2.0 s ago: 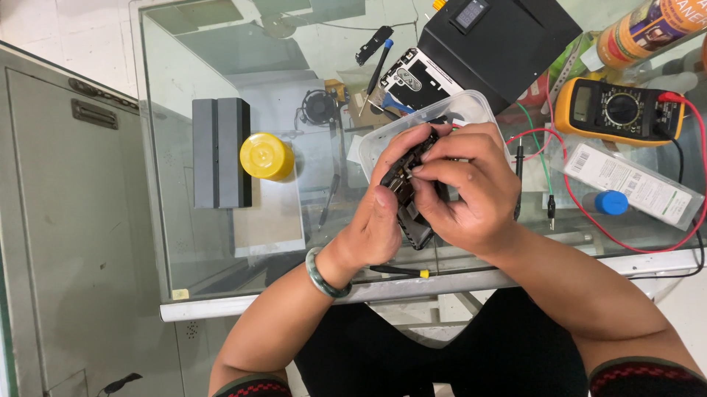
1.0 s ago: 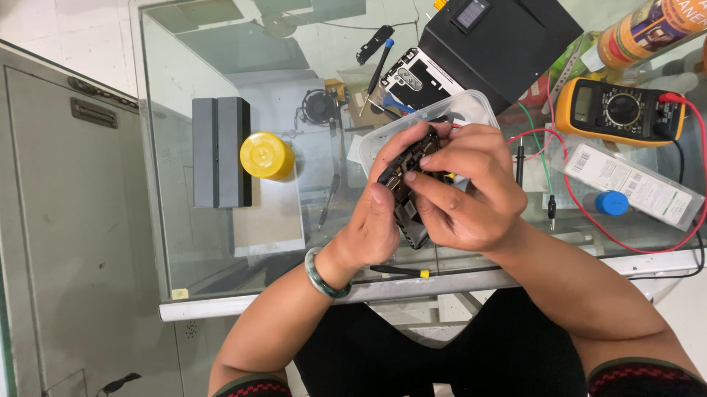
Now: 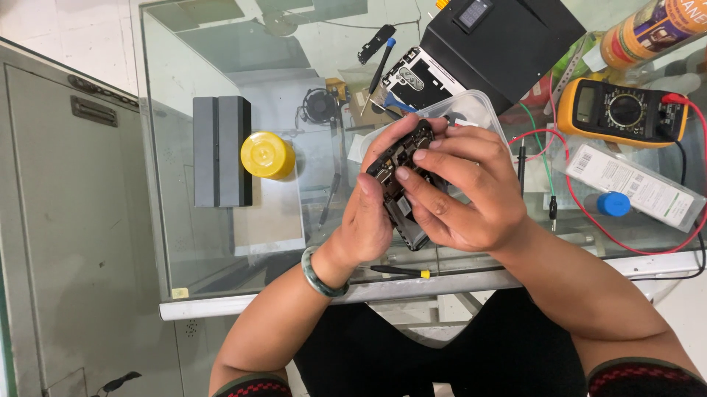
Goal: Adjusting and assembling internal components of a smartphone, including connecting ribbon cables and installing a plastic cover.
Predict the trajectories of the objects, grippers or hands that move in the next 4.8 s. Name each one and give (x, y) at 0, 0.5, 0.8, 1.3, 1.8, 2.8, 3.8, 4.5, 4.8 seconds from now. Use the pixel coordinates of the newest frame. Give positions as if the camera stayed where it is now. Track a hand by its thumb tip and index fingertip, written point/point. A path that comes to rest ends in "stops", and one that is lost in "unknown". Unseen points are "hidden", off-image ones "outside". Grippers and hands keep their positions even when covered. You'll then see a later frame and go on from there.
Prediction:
opened smartphone: (404, 187) (401, 188) (403, 188) (402, 187) (403, 190) (368, 163) (392, 159) (432, 108) (424, 111)
left hand: (356, 177)/(410, 113) (365, 184)/(414, 123) (368, 179)/(419, 122) (366, 181)/(418, 123) (382, 159)/(416, 124) (330, 127)/(343, 112) (352, 145)/(356, 109) (342, 129)/(344, 101) (348, 123)/(348, 108)
right hand: (414, 192)/(396, 172) (413, 195)/(404, 176) (421, 196)/(412, 162) (420, 196)/(404, 172) (414, 188)/(395, 172) (367, 218)/(387, 142) (438, 192)/(391, 158) (426, 146)/(441, 112) (425, 129)/(431, 113)

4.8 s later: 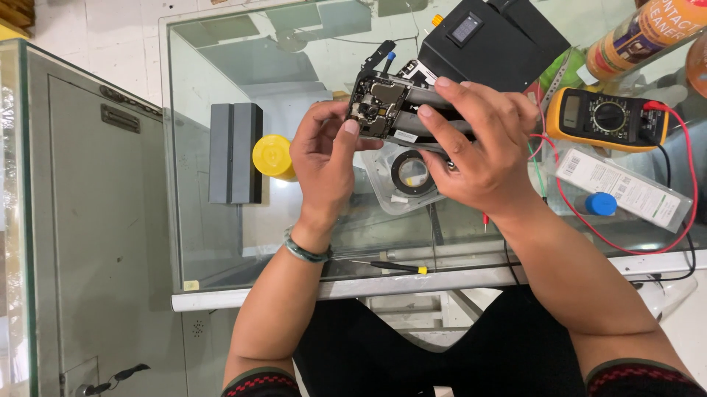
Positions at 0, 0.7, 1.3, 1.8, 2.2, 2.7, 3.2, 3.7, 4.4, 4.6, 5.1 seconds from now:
opened smartphone: (418, 112) (414, 119) (405, 120) (391, 113) (347, 108) (318, 76) (332, 102) (321, 100) (320, 100) (323, 101) (333, 105)
clear plastic parts container: (418, 174) (418, 174) (418, 174) (418, 174) (418, 174) (448, 159) (432, 159) (420, 165) (399, 176) (397, 182) (397, 198)
left hand: (350, 123)/(351, 110) (348, 128)/(353, 133) (343, 127)/(345, 133) (371, 135)/(373, 98) (299, 120)/(337, 82) (258, 64)/(348, 39) (273, 86)/(369, 74) (265, 92)/(362, 72) (273, 93)/(356, 75) (275, 92)/(358, 75) (287, 93)/(374, 83)
right hand: (420, 129)/(423, 113) (441, 129)/(413, 114) (436, 129)/(414, 114) (390, 165)/(425, 102) (514, 69)/(507, 67) (500, 74)/(493, 74) (470, 90)/(475, 85) (465, 115)/(460, 112) (447, 137)/(441, 133) (444, 142)/(435, 142) (424, 132)/(413, 138)

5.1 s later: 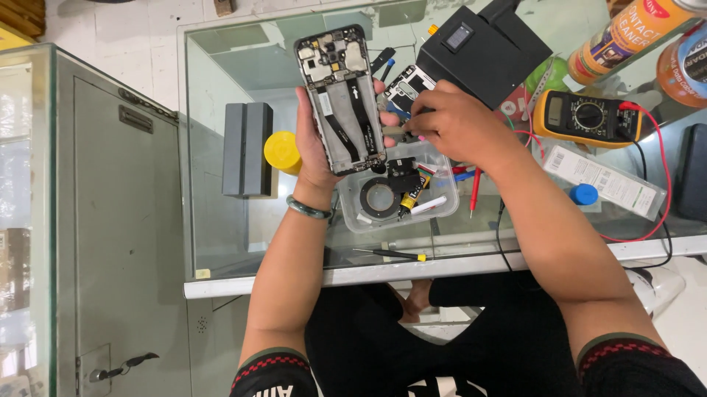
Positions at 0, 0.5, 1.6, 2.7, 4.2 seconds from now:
opened smartphone: (340, 100) (337, 100) (334, 99) (368, 116) (336, 104)
left hand: (299, 89)/(377, 81) (296, 89)/(377, 82) (292, 88)/(376, 80) (329, 97)/(408, 100) (284, 96)/(376, 86)
right hand: (421, 129)/(412, 134) (409, 135)/(407, 142) (376, 128)/(386, 127) (419, 126)/(416, 125) (420, 136)/(415, 136)

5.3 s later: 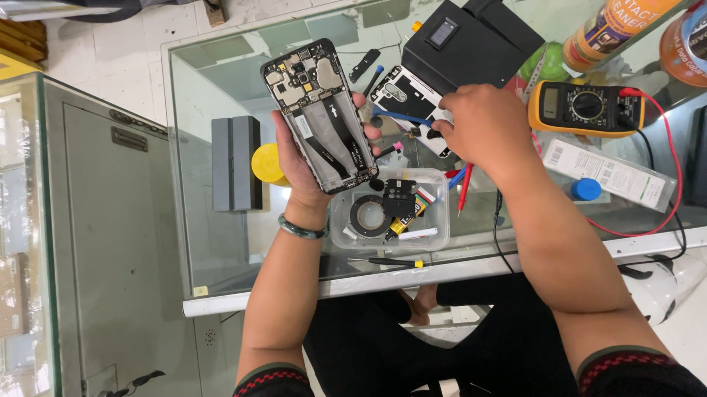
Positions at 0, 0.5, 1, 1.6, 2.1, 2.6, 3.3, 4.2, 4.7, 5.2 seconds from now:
opened smartphone: (319, 116) (314, 115) (307, 114) (297, 111) (301, 110) (300, 110) (317, 113) (311, 108) (319, 113) (319, 112)
white phone back cover: (415, 108) (405, 102) (404, 105) (394, 108) (403, 87) (393, 125) (390, 120) stops
blue pry tool: (403, 117) (396, 133) (382, 139) (382, 139) (382, 139) hidden hidden hidden hidden hidden
left hand: (268, 113)/(359, 93) (257, 115)/(353, 90) (253, 114)/(342, 84) (241, 112)/(328, 78) (255, 111)/(324, 81) (256, 111)/(321, 81) (269, 116)/(356, 88) (266, 108)/(348, 86) (266, 107)/(355, 82) (275, 113)/(359, 90)
right hand: (443, 124)/(444, 109) (409, 136)/(406, 127) (414, 125)/(408, 119) (432, 130)/(440, 134) (441, 99)/(443, 103) (420, 150)/(423, 155) (418, 111)/(397, 90) (378, 169)/(379, 167) (388, 208)/(375, 200) (400, 209)/(394, 192)

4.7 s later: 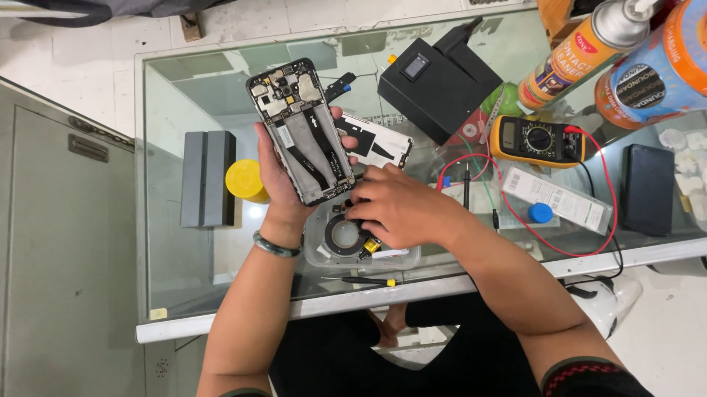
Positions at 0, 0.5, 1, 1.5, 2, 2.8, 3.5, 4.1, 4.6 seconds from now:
black plastic motherboard cover: (372, 219) (369, 219) (369, 188) (378, 185) (333, 208) (330, 217) stops
yellow T-7000 glue tube: (374, 243) (374, 243) (374, 243) (374, 243) (374, 243) (378, 222) (370, 197) stops
right hand: (364, 226)/(352, 219) (376, 228)/(370, 211) (383, 170)/(391, 180) (388, 157)/(407, 173) (344, 210)/(349, 194) (369, 232)/(369, 221) (385, 212)/(379, 230) (374, 233)/(386, 244) (368, 217)/(368, 215)

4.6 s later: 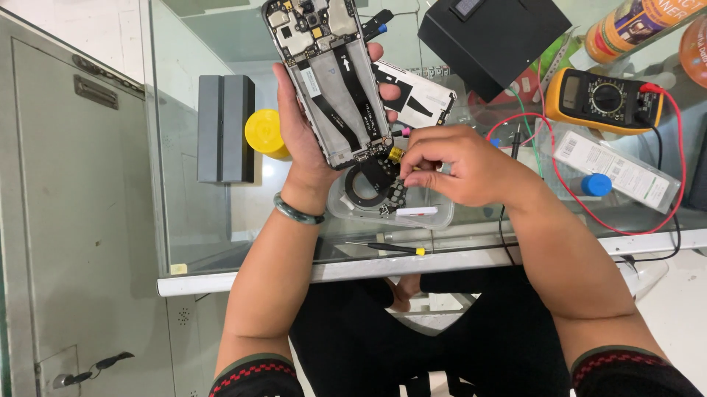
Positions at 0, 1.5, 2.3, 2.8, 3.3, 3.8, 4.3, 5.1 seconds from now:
opened smartphone: (328, 79) (344, 80) (400, 108) (414, 116) (340, 73) (333, 72) (337, 71) (354, 77)
black plastic motherboard cover: (381, 173) (381, 173) (381, 173) (381, 173) (381, 173) (380, 175) (378, 166) (467, 84)
small black flex component: (402, 180) (428, 168) (450, 108) (452, 107) (409, 158) hidden hidden hidden
left hand: (277, 67)/(378, 51) (294, 71)/(387, 56) (357, 81)/(439, 97) (381, 93)/(438, 105) (293, 61)/(370, 38) (284, 61)/(354, 33) (291, 61)/(358, 35) (310, 57)/(394, 51)
right hand: (404, 179)/(405, 178) (435, 167)/(434, 164) (455, 109)/(462, 96) (458, 110)/(455, 104) (413, 155)/(415, 158) (386, 201)/(369, 153) (385, 173)/(364, 157) (512, 80)/(466, 59)

